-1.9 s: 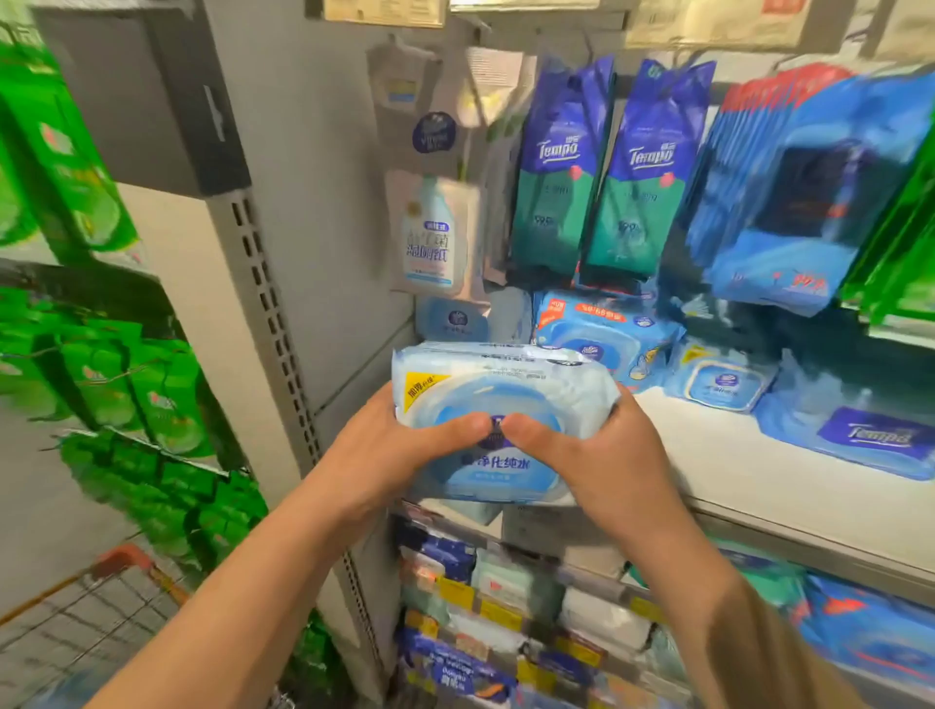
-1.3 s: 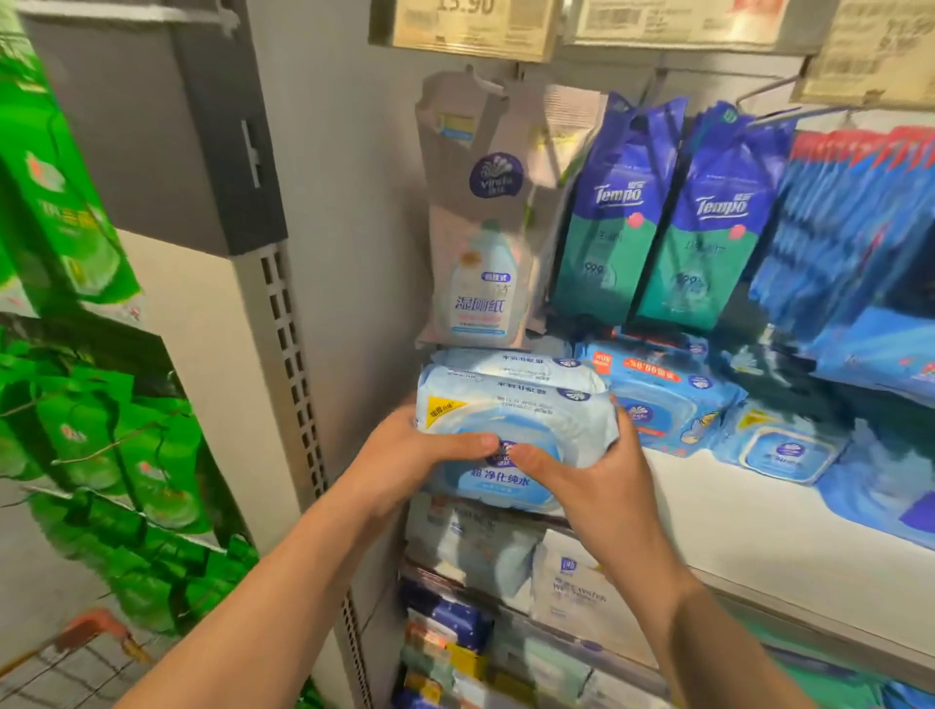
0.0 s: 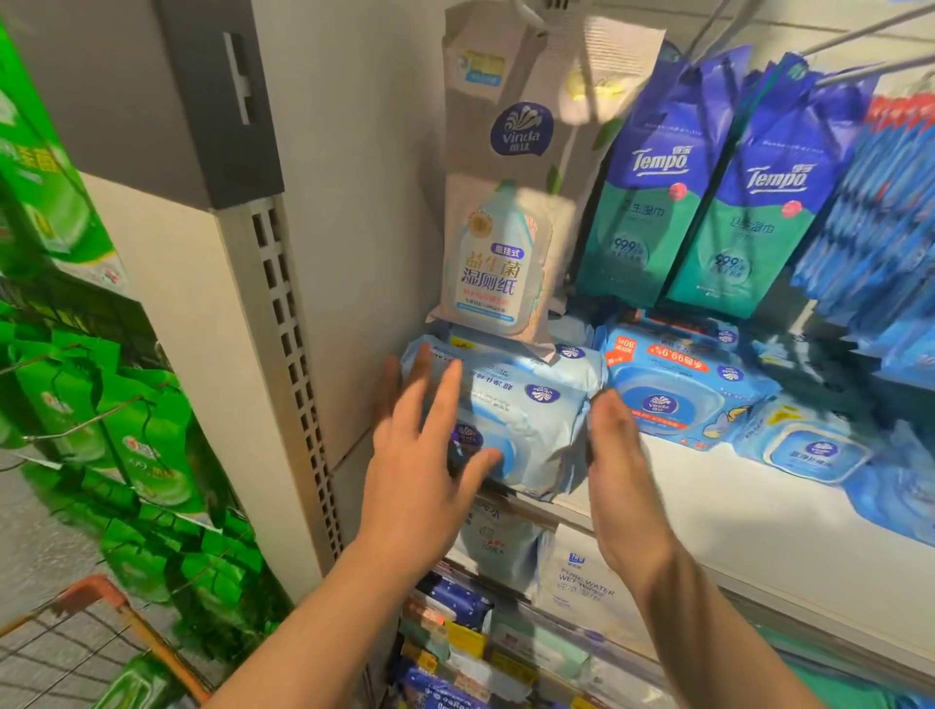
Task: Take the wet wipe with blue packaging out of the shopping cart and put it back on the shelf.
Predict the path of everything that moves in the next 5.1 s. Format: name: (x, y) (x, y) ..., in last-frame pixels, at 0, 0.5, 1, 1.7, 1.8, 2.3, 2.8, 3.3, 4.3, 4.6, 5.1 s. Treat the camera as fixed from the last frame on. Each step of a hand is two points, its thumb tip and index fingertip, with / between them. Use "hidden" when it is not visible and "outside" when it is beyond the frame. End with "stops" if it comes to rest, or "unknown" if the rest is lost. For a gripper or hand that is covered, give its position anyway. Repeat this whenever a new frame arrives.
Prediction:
pale blue Vinda wet wipe pack: (497, 415) (476, 410) (471, 413) (484, 429) stops
left hand: (498, 446)/(452, 353) (505, 453)/(465, 355) (509, 456)/(476, 362) outside/(186, 650) outside/(105, 699) outside outside outside outside outside outside
right hand: (581, 386)/(587, 375) (571, 371)/(525, 366) (569, 378)/(542, 381) (332, 661)/(383, 549) outside/(323, 587) outside outside outside outside outside outside

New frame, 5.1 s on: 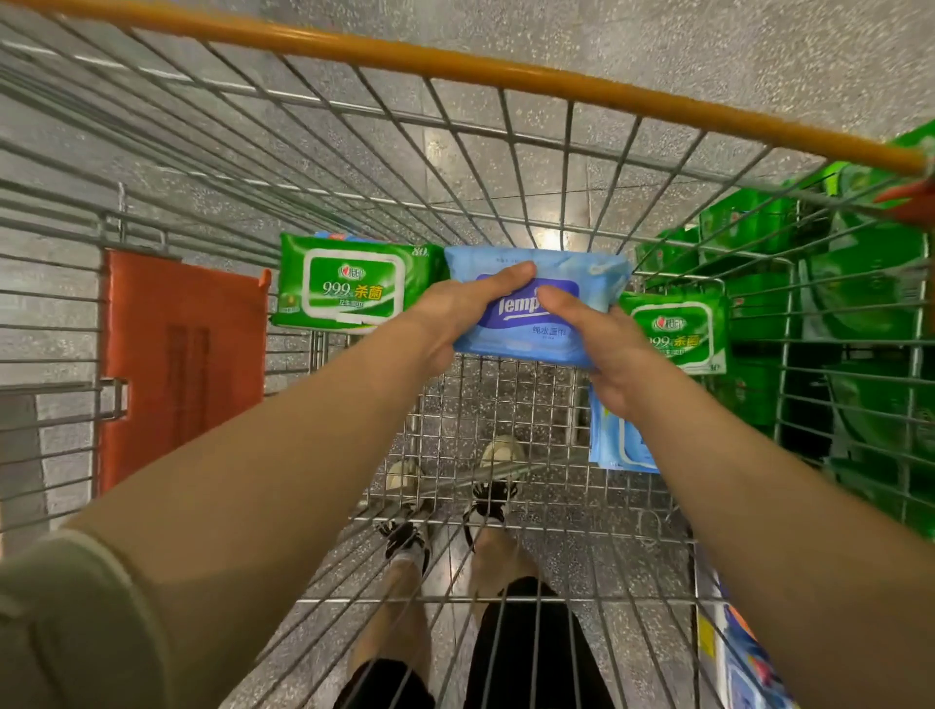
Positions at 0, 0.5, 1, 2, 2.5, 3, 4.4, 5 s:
blue Tempo wet wipe pack: (535, 304) (539, 331) (630, 633) hidden hidden hidden hidden hidden
left hand: (542, 271)/(517, 296) (537, 318)/(513, 320) outside/(593, 528) unknown
right hand: (531, 291)/(548, 281) (544, 326)/(557, 305) (695, 708)/(713, 495) unknown

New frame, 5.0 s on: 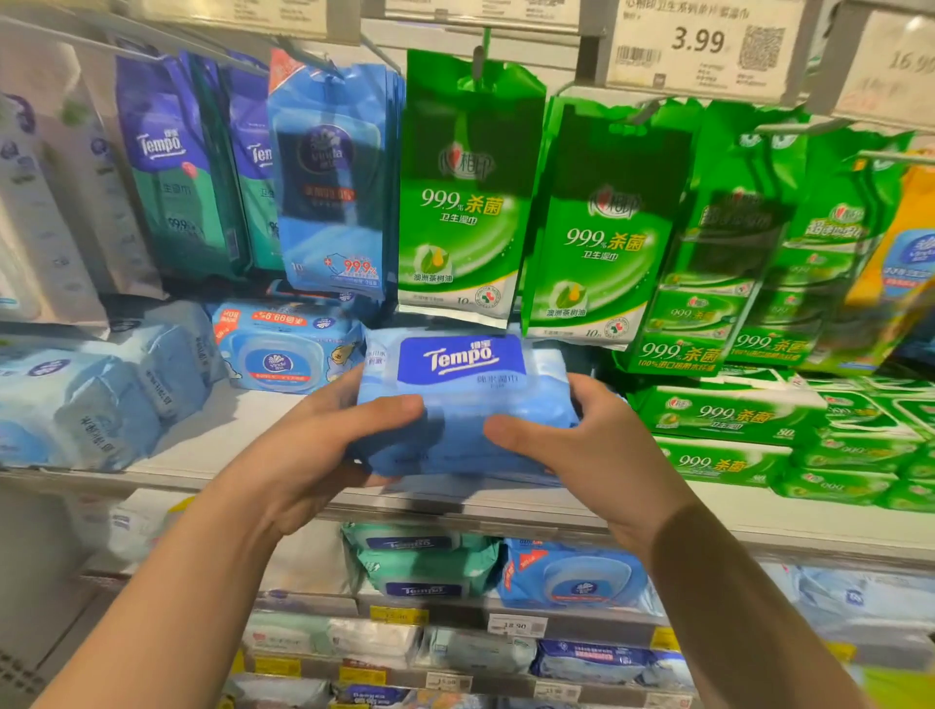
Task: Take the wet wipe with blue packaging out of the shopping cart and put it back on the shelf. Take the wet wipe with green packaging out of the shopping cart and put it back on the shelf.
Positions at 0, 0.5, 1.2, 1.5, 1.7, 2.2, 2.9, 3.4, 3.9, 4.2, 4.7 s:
blue Tempo wet wipe pack: (465, 387) (503, 371) (526, 378) (524, 371) (524, 371) (522, 370) (521, 350) stops
blue Tempo wet wipe pack: (467, 453) (519, 453) (529, 451) (528, 443) (525, 441) (525, 443) (527, 438) (527, 429) stops
left hand: (423, 421)/(438, 385) (475, 383)/(459, 332) (508, 395)/(500, 376) (517, 433)/(508, 406) (514, 433)/(497, 397) (495, 386)/(451, 348) (497, 444)/(471, 399) (410, 544)/(317, 456) outside unknown
right hand: (490, 428)/(517, 394) (517, 388)/(545, 370) (559, 453)/(582, 443) (544, 446)/(574, 417) (541, 440)/(580, 409) (570, 401)/(594, 397) (567, 442)/(590, 458) (477, 531)/(493, 509) outside unknown

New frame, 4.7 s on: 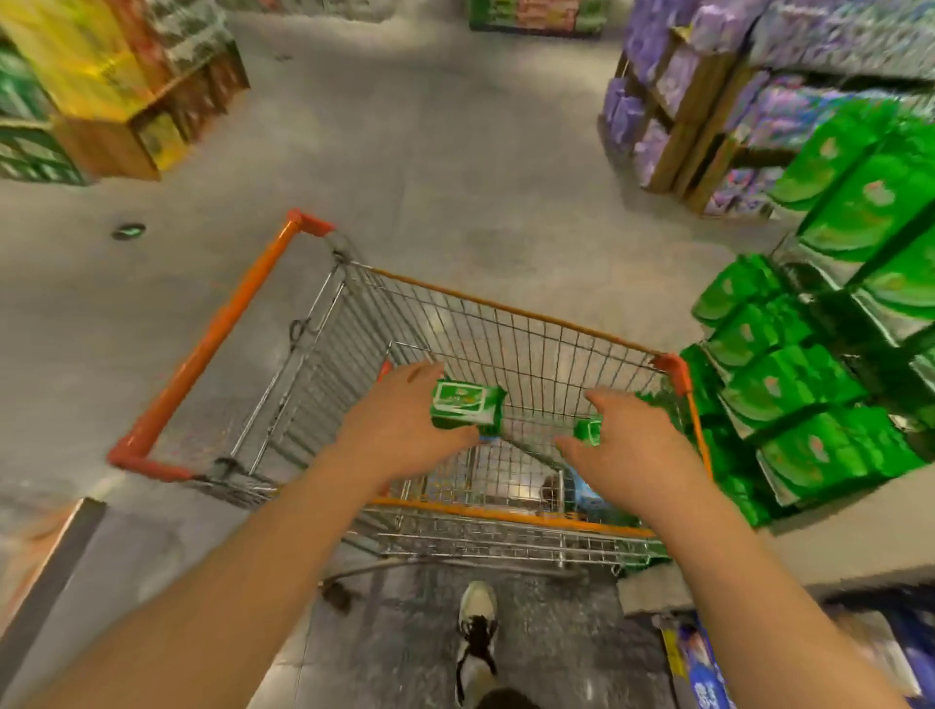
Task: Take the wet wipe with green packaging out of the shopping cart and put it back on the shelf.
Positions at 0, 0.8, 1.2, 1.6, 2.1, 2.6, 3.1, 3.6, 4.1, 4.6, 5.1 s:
large green wet wipe pack: (466, 405) (466, 405) (452, 403) (457, 397) (499, 355) (629, 383) outside hidden hidden hidden hidden
left hand: (485, 427)/(445, 355) (458, 391)/(439, 369) (454, 420)/(432, 408) (445, 395)/(429, 387) (468, 321)/(468, 335) (580, 340)/(585, 353) outside unknown
right hand: (554, 430)/(586, 386) (484, 392)/(494, 365) (465, 430)/(468, 373) (470, 422)/(473, 368) (512, 384)/(522, 309) (776, 362)/(771, 382) outside unknown

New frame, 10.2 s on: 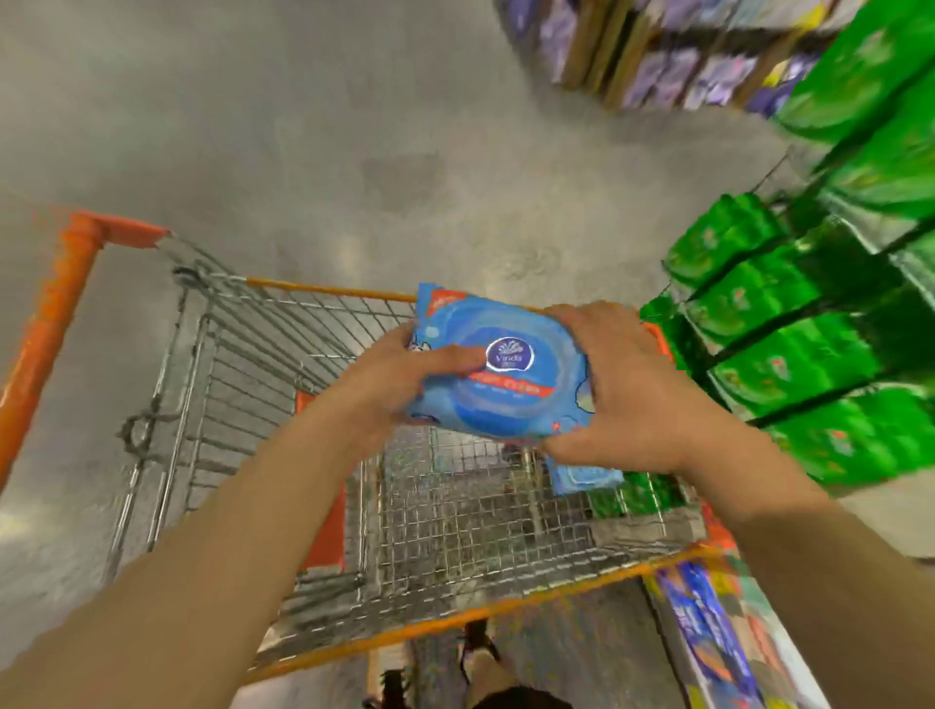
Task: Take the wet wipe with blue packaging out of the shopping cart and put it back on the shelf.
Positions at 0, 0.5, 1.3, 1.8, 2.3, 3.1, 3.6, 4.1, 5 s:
blue Vinda wet wipe pack with red labels: (501, 367) outside hidden hidden outside outside outside hidden hidden
left hand: (486, 368)/(479, 342) outside unknown
right hand: (532, 433)/(533, 331) outside unknown

